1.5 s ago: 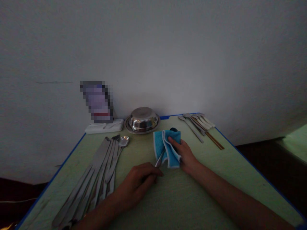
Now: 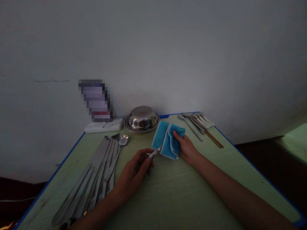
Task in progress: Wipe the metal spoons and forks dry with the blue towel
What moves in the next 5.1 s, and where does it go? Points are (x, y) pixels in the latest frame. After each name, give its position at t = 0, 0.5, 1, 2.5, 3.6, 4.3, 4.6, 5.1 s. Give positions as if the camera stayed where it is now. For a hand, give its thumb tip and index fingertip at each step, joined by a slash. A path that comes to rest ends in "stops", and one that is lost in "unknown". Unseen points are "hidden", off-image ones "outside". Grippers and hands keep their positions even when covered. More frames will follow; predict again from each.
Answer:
blue towel: (168, 139) (167, 143) (169, 138) (169, 146) (171, 144) (170, 141) stops
metal spoon: (161, 148) (158, 146) (162, 150) (162, 153) (160, 153) (159, 155) stops
left hand: (150, 159)/(153, 152) (140, 149)/(148, 148) (155, 162)/(155, 172) (155, 167)/(151, 178) (154, 165)/(152, 176) (155, 167)/(151, 178) stops
right hand: (172, 131)/(170, 132) (169, 141)/(170, 135) (171, 133)/(169, 132) (167, 142)/(167, 136) (171, 139)/(169, 134) (171, 134)/(171, 137) (173, 132)/(172, 140) (174, 130)/(169, 133)

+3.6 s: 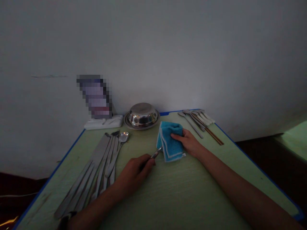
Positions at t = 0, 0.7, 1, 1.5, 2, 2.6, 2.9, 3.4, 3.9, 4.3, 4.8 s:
metal spoon: (160, 149) (159, 152) (160, 152) (160, 153) (160, 155) (159, 149) (159, 143) stops
left hand: (154, 161)/(152, 172) (156, 163)/(151, 174) (155, 164)/(152, 175) (156, 164)/(152, 175) (156, 164)/(153, 174) (152, 157)/(155, 165) (146, 152)/(151, 149) (147, 154)/(152, 146) (149, 154)/(152, 148) (150, 156)/(153, 154) (150, 156)/(152, 153)
right hand: (171, 135)/(169, 130) (172, 131)/(171, 134) (174, 129)/(172, 137) (174, 127)/(170, 130) (176, 127)/(170, 132) (171, 136)/(169, 135) (176, 126)/(169, 133) (175, 129)/(171, 135) (170, 141)/(169, 136) (169, 148)/(167, 137) (173, 143)/(170, 134)

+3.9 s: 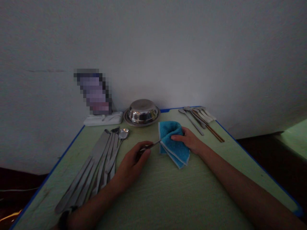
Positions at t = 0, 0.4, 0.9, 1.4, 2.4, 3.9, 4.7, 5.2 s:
blue towel: (173, 142) (172, 142) (174, 141) (175, 143) (179, 144) (182, 136) (179, 144) (171, 147)
metal spoon: (158, 142) (159, 142) (159, 140) (160, 141) (159, 144) (157, 139) (154, 138) (150, 137)
left hand: (149, 151)/(152, 145) (150, 153)/(153, 151) (150, 153)/(152, 149) (149, 152)/(151, 148) (149, 150)/(148, 158) (152, 151)/(149, 154) (150, 149)/(150, 155) (148, 147)/(147, 153)
right hand: (171, 138)/(169, 132) (170, 145)/(167, 133) (173, 140)/(170, 131) (178, 141)/(170, 132) (177, 136)/(173, 135) (184, 120)/(179, 128) (180, 123)/(172, 128) (186, 134)/(176, 134)

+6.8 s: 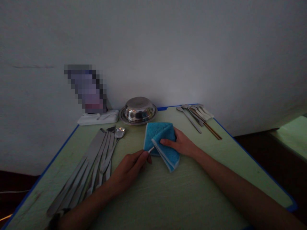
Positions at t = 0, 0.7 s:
right hand: (161, 141)/(161, 131) (168, 127)/(167, 139)

